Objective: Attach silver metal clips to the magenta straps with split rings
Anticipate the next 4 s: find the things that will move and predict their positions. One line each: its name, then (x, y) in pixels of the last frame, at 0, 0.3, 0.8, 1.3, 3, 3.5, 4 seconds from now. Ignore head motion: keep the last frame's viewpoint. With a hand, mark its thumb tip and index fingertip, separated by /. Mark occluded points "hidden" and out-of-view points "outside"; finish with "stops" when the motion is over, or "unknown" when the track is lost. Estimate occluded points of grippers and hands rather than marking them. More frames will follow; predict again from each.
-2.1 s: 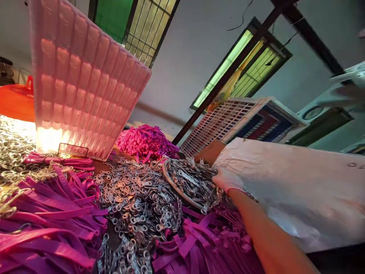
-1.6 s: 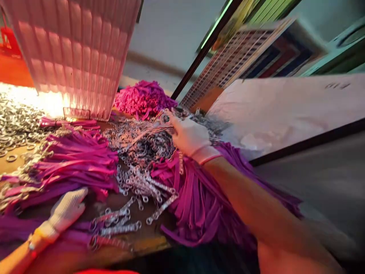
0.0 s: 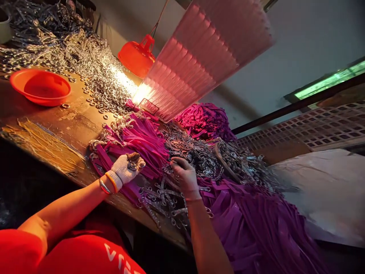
handful of split rings: (135, 164) (133, 166) (137, 169) (134, 176) hidden hidden hidden
silver metal clip: (170, 166) (166, 168) (152, 166) (151, 166) hidden hidden hidden
left hand: (136, 157)/(135, 154) (139, 162)/(137, 157) (145, 165)/(145, 160) (145, 168)/(144, 174) (166, 163)/(167, 163) (142, 191)/(144, 189) (143, 195)/(142, 195)
right hand: (171, 164)/(172, 161) (169, 168)/(166, 163) (145, 168)/(145, 163) (151, 171)/(152, 162) (165, 187)/(162, 179) unknown

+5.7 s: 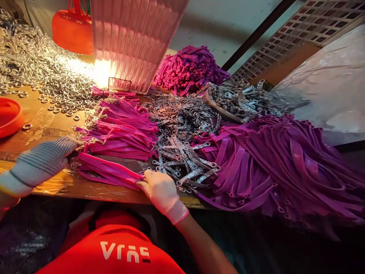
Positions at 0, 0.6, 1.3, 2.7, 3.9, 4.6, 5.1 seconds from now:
handful of split rings: hidden (109, 188) (109, 198) (103, 189) (106, 206) hidden hidden
silver metal clip: (147, 174) (152, 187) hidden hidden hidden hidden hidden
silver metal clip: hidden (155, 149) (132, 181) (125, 183) (114, 195) (136, 182) (149, 174)
silver split ring: hidden hidden (124, 182) (114, 178) (113, 193) (133, 181) (145, 173)
left hand: (78, 155)/(82, 150) (124, 173)/(127, 168) (121, 177)/(125, 180) (113, 171)/(118, 170) (120, 196)/(115, 199) (125, 190)/(121, 198) unknown
right hand: (141, 177)/(149, 177) (153, 152)/(151, 151) (131, 183)/(126, 176) (125, 186)/(124, 183) (112, 197)/(105, 186) (126, 195)/(127, 199) (150, 176)/(144, 173)

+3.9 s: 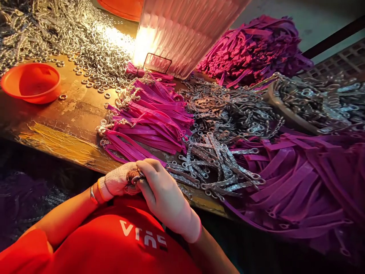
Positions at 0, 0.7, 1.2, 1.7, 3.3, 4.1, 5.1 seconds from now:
magenta strap: hidden hidden hidden (165, 116) (150, 136) (142, 145) (136, 138)
silver metal clip: (143, 177) (165, 169) (177, 165) (177, 166) (156, 171) (166, 171) (158, 163)
silver split ring: (140, 175) (160, 168) (173, 163) (174, 164) (154, 169) (163, 169) hidden
right hand: (140, 179)/(134, 166) (150, 180)/(150, 184) (179, 167)/(172, 163) (182, 169)/(176, 160) (158, 173)/(157, 169) (162, 171)/(167, 168) (160, 164)/(156, 161)

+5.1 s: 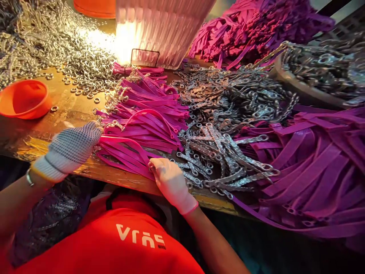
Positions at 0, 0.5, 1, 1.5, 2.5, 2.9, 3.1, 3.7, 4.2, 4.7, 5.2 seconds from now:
handful of split rings: hidden (129, 186) (129, 190) hidden hidden hidden hidden hidden hidden hidden (134, 168)
magenta strap: hidden hidden hidden hidden (148, 106) (143, 123) (142, 126) (128, 144) (137, 138) (130, 146) hidden
silver metal clip: hidden (156, 172) (153, 173) (151, 176) (206, 142) hidden hidden hidden hidden (175, 164) (176, 179)
silver split ring: hidden (140, 172) (143, 173) (147, 173) (182, 144) (168, 150) (166, 153) (158, 162) (161, 163) (164, 165) hidden
right hand: (155, 166)/(151, 163) (161, 170)/(155, 162) (154, 180)/(145, 170) (153, 174)/(147, 171) (189, 149)/(181, 141) (171, 154)/(165, 148) (165, 162)/(160, 155) (160, 167)/(159, 156) (155, 179)/(158, 174) (165, 168)/(174, 166) (187, 152)/(181, 150)

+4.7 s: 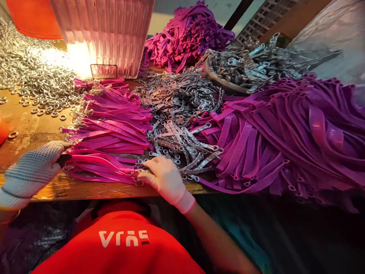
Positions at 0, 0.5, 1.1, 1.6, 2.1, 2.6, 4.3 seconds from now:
silver metal clip: (143, 167) (145, 181) hidden hidden hidden hidden hidden
silver metal clip: hidden (156, 152) (124, 170) (140, 162) (153, 155) (126, 169) (142, 168)
silver split ring: hidden (119, 173) (119, 172) (136, 161) (150, 153) (124, 170) (137, 167)
left hand: (70, 155)/(70, 152) (115, 158)/(124, 160) (118, 173)/(116, 184) (129, 160)/(126, 169) unknown
right hand: (139, 172)/(147, 167) (155, 153)/(151, 151) (123, 173)/(117, 161) (129, 170)/(132, 173) (155, 156)/(150, 149) (129, 171)/(120, 161) (137, 177)/(143, 172)

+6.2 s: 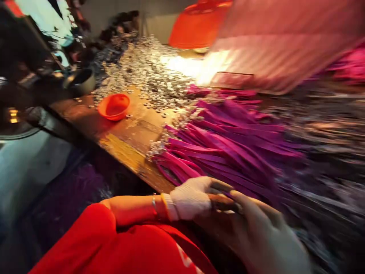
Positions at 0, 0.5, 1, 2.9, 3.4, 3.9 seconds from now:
magenta strap: hidden hidden hidden (209, 163) (210, 166) (203, 171)
silver split ring: hidden (244, 208) hidden (244, 209) (235, 216) (242, 203)
left hand: (243, 203)/(241, 195) (231, 217)/(238, 205) (244, 206)/(236, 198) (214, 210)/(232, 213) (217, 218)/(217, 220) (195, 159)/(192, 151)

